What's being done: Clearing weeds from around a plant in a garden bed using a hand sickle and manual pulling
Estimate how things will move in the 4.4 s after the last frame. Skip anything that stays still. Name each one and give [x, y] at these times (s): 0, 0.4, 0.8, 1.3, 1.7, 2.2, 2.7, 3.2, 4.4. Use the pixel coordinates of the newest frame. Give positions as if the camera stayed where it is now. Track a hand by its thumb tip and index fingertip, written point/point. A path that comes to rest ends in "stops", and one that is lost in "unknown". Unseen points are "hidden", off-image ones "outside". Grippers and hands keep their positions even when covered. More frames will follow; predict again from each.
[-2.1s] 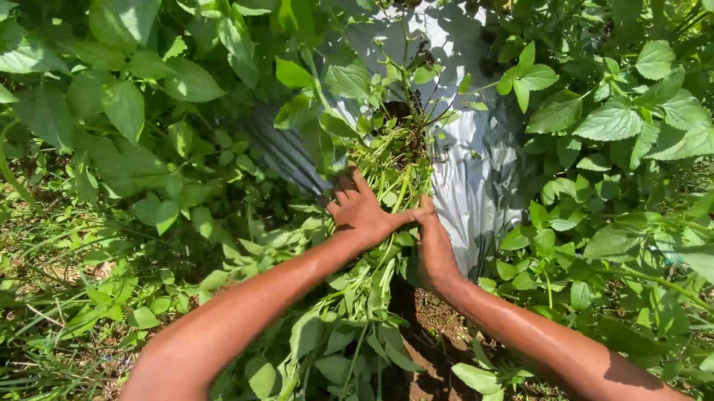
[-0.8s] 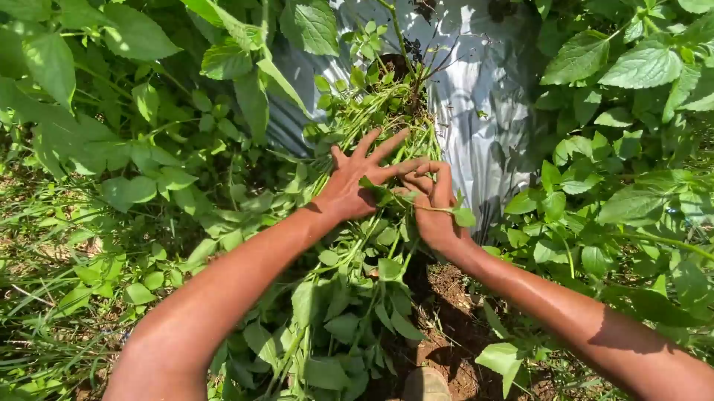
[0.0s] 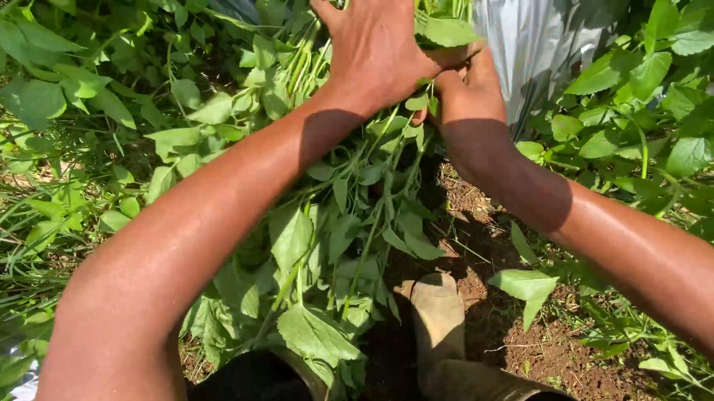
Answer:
hand sickle with wooden handle: hidden hidden hidden hidden hidden hidden [584, 88] [541, 54] [713, 38]
bunch of leafy green weeds: [340, 134] [349, 128] [335, 118] [334, 103] [323, 88] [316, 73] [308, 79] [311, 55] [294, 57]
small leafy sprig: [442, 33] [448, 60] [447, 96] hidden hidden hidden hidden hidden hidden
right hand: [439, 71]/[449, 60] [420, 100]/[465, 46] [497, 104]/[504, 75] [446, 221]/[440, 206] [393, 222]/[401, 186] unknown

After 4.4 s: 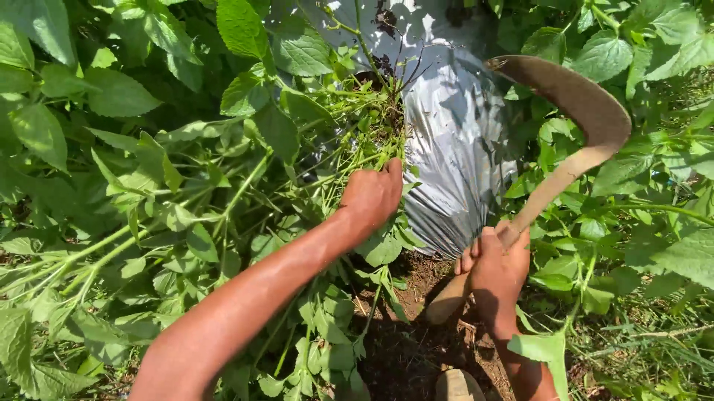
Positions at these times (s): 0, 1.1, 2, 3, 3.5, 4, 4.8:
hand sickle with wooden handle: [558, 180] [493, 195] [498, 193] [485, 189] [486, 182] [497, 180] [533, 160]
bunch of leafy green weeds: [318, 206] [311, 216] [318, 219] [318, 221] [318, 222] [318, 223] [325, 210]
left hand: [382, 188]/[383, 180] [383, 189]/[382, 181] [382, 194]/[383, 185] [372, 210]/[380, 168] [372, 217]/[381, 171] [369, 217]/[380, 171] [393, 166]/[383, 169]
right hand: [482, 233]/[485, 238] [454, 249]/[457, 249] [469, 246]/[473, 249] [459, 232]/[461, 241] [463, 233]/[464, 238] [461, 230]/[465, 235] [494, 212]/[499, 211]

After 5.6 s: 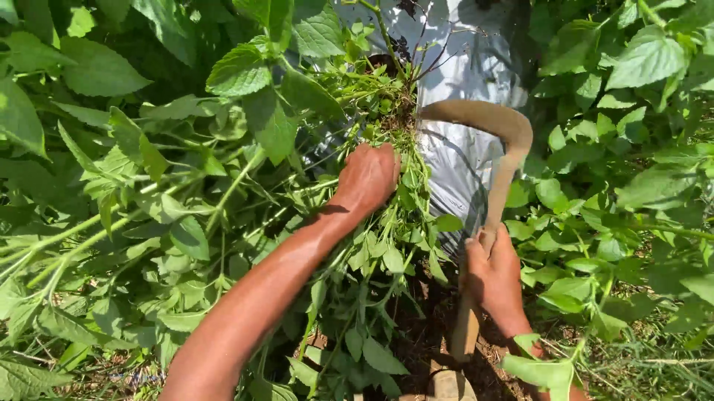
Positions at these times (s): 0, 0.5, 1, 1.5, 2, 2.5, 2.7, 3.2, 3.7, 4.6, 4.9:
hand sickle with wooden handle: [501, 187] [546, 182] [564, 170] [653, 174] [660, 199] [544, 190] [588, 194] [478, 191] [499, 193] [631, 208] [525, 186]
left hand: [397, 166]/[387, 174] [396, 159]/[383, 169] [397, 160]/[385, 167] [395, 162]/[385, 169] [395, 165]/[386, 168] [397, 167]/[389, 165] [386, 169]/[392, 166] [395, 162]/[391, 166] [389, 161]/[384, 161] [387, 161]/[381, 190] [387, 163]/[386, 147]
right hand: [468, 240]/[475, 247] [499, 233]/[504, 241] [516, 230]/[519, 231] [548, 213]/[556, 224] [549, 212]/[557, 224] [495, 245]/[498, 249] [517, 246]/[525, 252] [472, 235]/[465, 239] [466, 243]/[465, 251] [509, 232]/[499, 251] [473, 247]/[475, 244]

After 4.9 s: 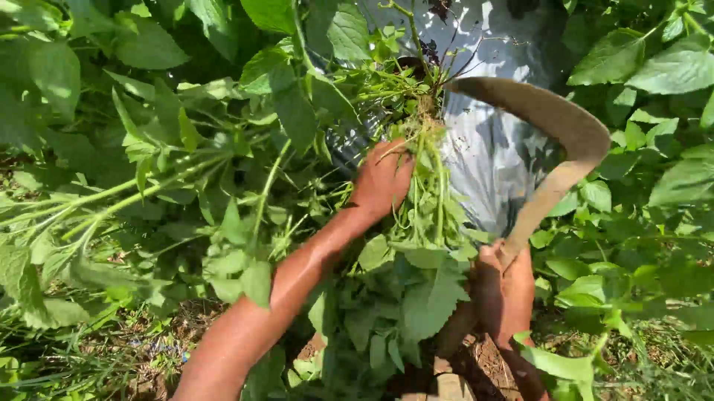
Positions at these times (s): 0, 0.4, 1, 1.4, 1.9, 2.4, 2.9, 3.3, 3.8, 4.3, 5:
hand sickle with wooden handle: [544, 198] [609, 224] [597, 210] [585, 225] [571, 230] [568, 227] [525, 212] [527, 219] [469, 160] [524, 151] [479, 151]
bunch of leafy green weeds: [335, 195] [338, 213] [339, 184] [322, 183] [322, 183] [322, 183] [317, 170] [323, 145] [313, 148] [311, 187] [324, 207]
thick-stemmed weed with roots: [435, 200] [464, 257] [426, 241] [426, 241] [426, 241] [421, 269] [404, 273] stops
left hand: [408, 166]/[407, 151] [456, 247]/[450, 212] [452, 183]/[460, 163] [437, 169]/[453, 164] [451, 170]/[441, 181] [430, 234]/[428, 231] [415, 164]/[398, 121] [421, 131]/[423, 68] [407, 131]/[405, 75] [387, 128]/[392, 103] [390, 136]/[402, 159]
right hand: [486, 254]/[488, 252] [540, 273]/[545, 278] [538, 265]/[541, 270] [529, 272]/[530, 281] [515, 276]/[516, 279] [514, 277]/[518, 275] [484, 260]/[486, 262] [485, 263]/[489, 262] [457, 219]/[464, 218] [495, 191]/[495, 199] [471, 230]/[482, 223]

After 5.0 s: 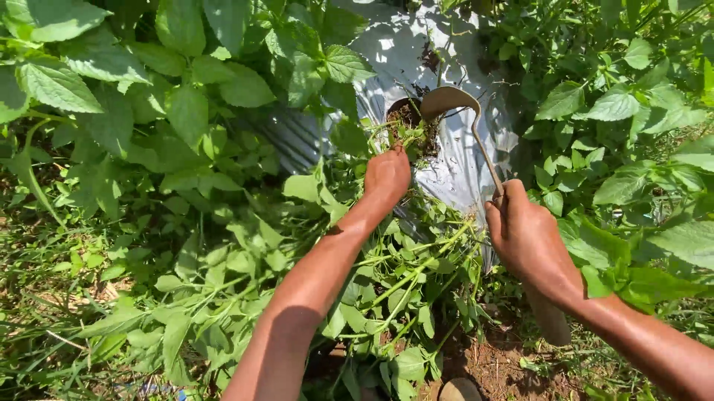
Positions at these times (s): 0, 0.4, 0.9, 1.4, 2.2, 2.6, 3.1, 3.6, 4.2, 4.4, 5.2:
hand sickle with wooden handle: [485, 156] [448, 177] [437, 178] [477, 179] [476, 182] [460, 191] [475, 182] [460, 187] [461, 156] [436, 165] [447, 189]
bunch of leafy green weeds: [340, 217] [338, 223] [340, 222] [341, 218] [335, 229] [339, 228] [348, 226] [343, 225] [345, 222] [346, 219] [349, 236]
left hand: [399, 153]/[408, 173] [397, 163]/[400, 182] [391, 170]/[392, 178] [394, 181]/[390, 184] [391, 194]/[385, 196] [391, 190]/[384, 192] [390, 186]/[391, 198] [380, 174]/[373, 164] [362, 151]/[371, 147] [368, 165]/[369, 158] [386, 181]/[386, 193]
right hand: [485, 216]/[491, 210] [444, 228]/[450, 218] [431, 229]/[434, 227] [452, 226]/[455, 230] [449, 228]/[459, 229] [452, 238]/[455, 239] [454, 220]/[455, 227] [447, 229]/[453, 234] [436, 206]/[445, 204] [430, 214]/[438, 216] [438, 234]/[446, 235]

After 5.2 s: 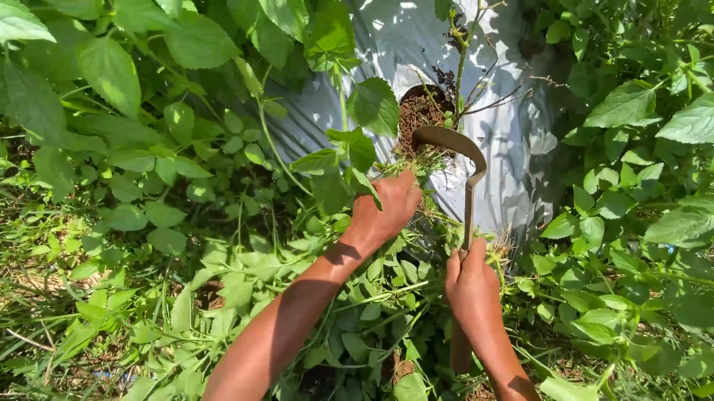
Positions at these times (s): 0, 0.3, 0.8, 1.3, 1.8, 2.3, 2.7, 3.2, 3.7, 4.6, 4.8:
hand sickle with wooden handle: [470, 200] [496, 201] [510, 245] [589, 282] [562, 294] [469, 240] [448, 229] [455, 223] [456, 231] [527, 291] [474, 245]
left hand: [399, 181]/[398, 196] [411, 194]/[409, 199] [421, 176]/[390, 159] [407, 191]/[395, 193] [414, 189]/[393, 193] [412, 192]/[393, 194] [403, 193]/[390, 191] [409, 203]/[392, 197] [397, 191]/[390, 195] [404, 196]/[391, 186] [394, 196]/[388, 202]
right hand: [454, 253]/[462, 255] [477, 256]/[484, 264] [463, 271]/[463, 268] [505, 274]/[516, 268] [477, 273]/[477, 275] [431, 268]/[442, 260] [423, 259]/[429, 253] [417, 255]/[414, 260] [423, 263]/[421, 265] [449, 267]/[447, 271] [427, 262]/[426, 266]

